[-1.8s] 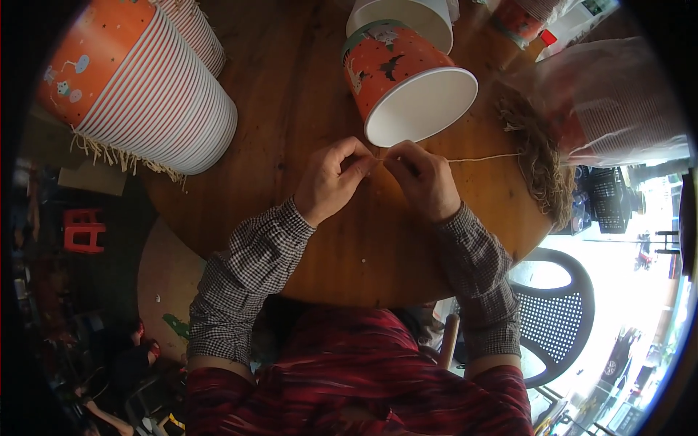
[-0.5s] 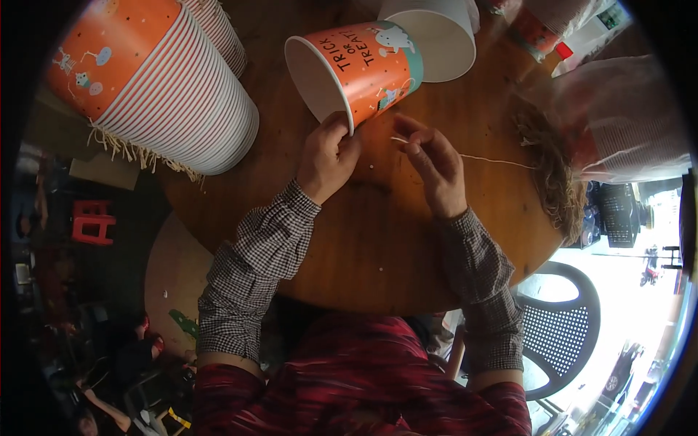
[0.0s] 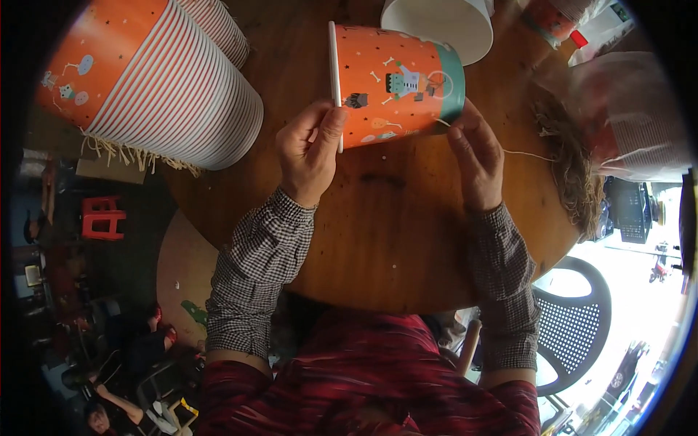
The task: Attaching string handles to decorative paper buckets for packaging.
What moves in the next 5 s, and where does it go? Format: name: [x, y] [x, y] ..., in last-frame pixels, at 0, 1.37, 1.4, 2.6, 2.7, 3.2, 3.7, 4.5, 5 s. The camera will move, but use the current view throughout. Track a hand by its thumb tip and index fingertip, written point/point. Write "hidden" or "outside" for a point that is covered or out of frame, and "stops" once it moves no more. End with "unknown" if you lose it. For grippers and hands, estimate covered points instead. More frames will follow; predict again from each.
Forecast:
orange Trick or Treat paper bucket: [395, 85] [412, 78] [420, 78] [405, 70] [404, 70] [412, 73] [387, 66] [385, 69] [356, 79]
piece of tan twine: [505, 152] [511, 155] [519, 156] [455, 142] [456, 144] [464, 152] [479, 154] stops
left hand: [343, 108]/[348, 113] [366, 119]/[372, 100] [366, 119]/[371, 100] [360, 108]/[365, 95] [361, 109]/[366, 96] [366, 112]/[369, 100] [391, 126]/[389, 113] [392, 133]/[388, 111] [403, 140]/[399, 120]
right hand: [452, 129]/[448, 126] [456, 123]/[456, 120] [460, 123]/[460, 119] [387, 172]/[386, 164] [388, 173]/[387, 164] [397, 163]/[400, 153] [416, 134]/[417, 132] stops

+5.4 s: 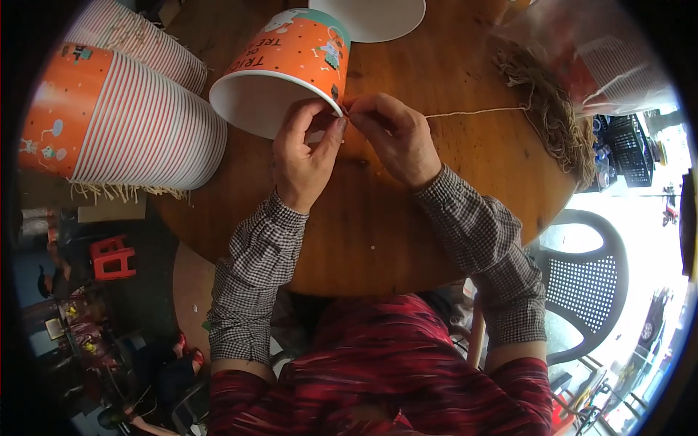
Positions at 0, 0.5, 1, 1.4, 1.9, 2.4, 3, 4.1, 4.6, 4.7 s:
orange Trick or Treat paper bucket: [284, 74] [283, 74] [266, 130] [275, 92] [279, 77] [264, 106] [270, 102] [290, 96] [285, 100] [284, 100]
piece of tan twine: [434, 116] [433, 115] [425, 117] [422, 122] [422, 118] [436, 106] [438, 102] [479, 127] [402, 93] [402, 94]
left hand: [343, 120]/[335, 100] [335, 110]/[329, 101] [350, 124]/[344, 116] [365, 132]/[366, 124] [345, 123]/[354, 102] [344, 90]/[342, 80] [357, 94]/[357, 91] [376, 104]/[381, 101] [375, 105]/[372, 99] [370, 99]/[365, 93]
right hand: [359, 120]/[357, 111] [358, 116]/[353, 106] [350, 124]/[353, 104] [362, 133]/[362, 116] [367, 129]/[359, 114] [357, 103]/[359, 86] [385, 125]/[380, 113] [392, 116]/[381, 99] [405, 100]/[418, 97] [411, 96]/[426, 93]

